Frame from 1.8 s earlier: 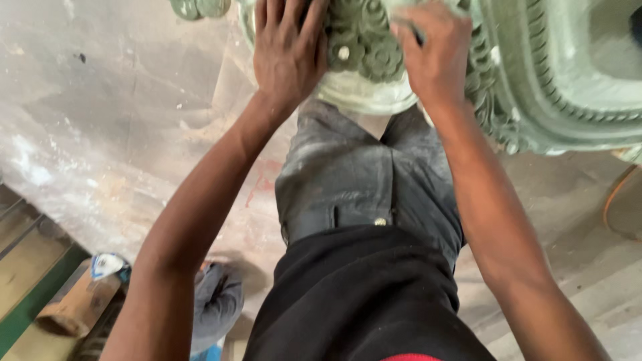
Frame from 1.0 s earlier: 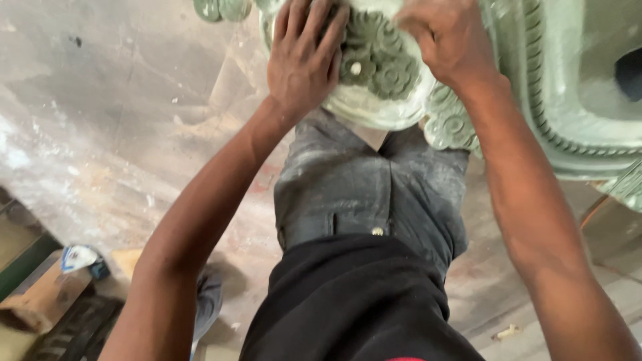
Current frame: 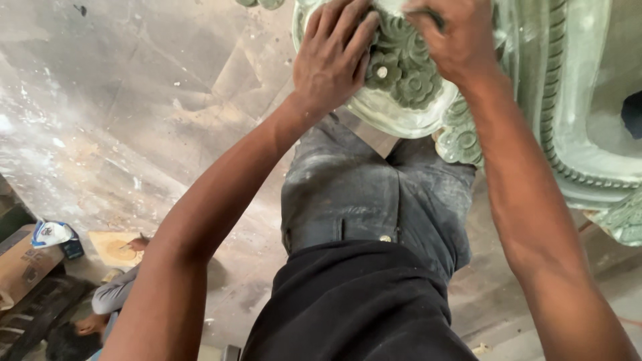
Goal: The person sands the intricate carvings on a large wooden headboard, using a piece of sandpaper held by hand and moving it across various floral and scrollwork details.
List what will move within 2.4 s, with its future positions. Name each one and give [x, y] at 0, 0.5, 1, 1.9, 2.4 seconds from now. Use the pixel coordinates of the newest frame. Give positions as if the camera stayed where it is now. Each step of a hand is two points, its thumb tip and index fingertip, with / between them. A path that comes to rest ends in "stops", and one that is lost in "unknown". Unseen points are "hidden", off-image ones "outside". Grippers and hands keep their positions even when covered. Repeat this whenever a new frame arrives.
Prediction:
small folded gray sandpaper piece: [430, 17] [423, 17] [404, 23] [393, 15] [383, 17]
left hand: [365, 47]/[374, 10] [322, 34]/[315, 9] [326, 30]/outside [327, 35]/[321, 4] [326, 35]/[319, 8]
right hand: [412, 17]/[412, 10] [413, 17]/[405, 19] [403, 19]/[395, 29] [379, 17]/[380, 9] [378, 15]/[364, 11]

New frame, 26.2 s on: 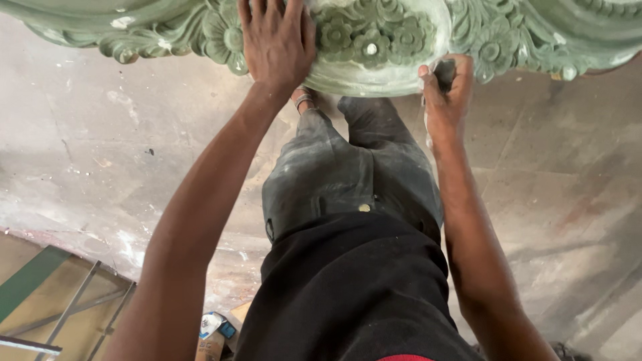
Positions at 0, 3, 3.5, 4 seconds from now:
small folded gray sandpaper piece: [443, 73] [349, 8] [355, 1] [356, 18]
right hand: [422, 67]/[442, 60] [333, 8]/[339, 5] [333, 4]/[342, 6] [335, 14]/[345, 11]

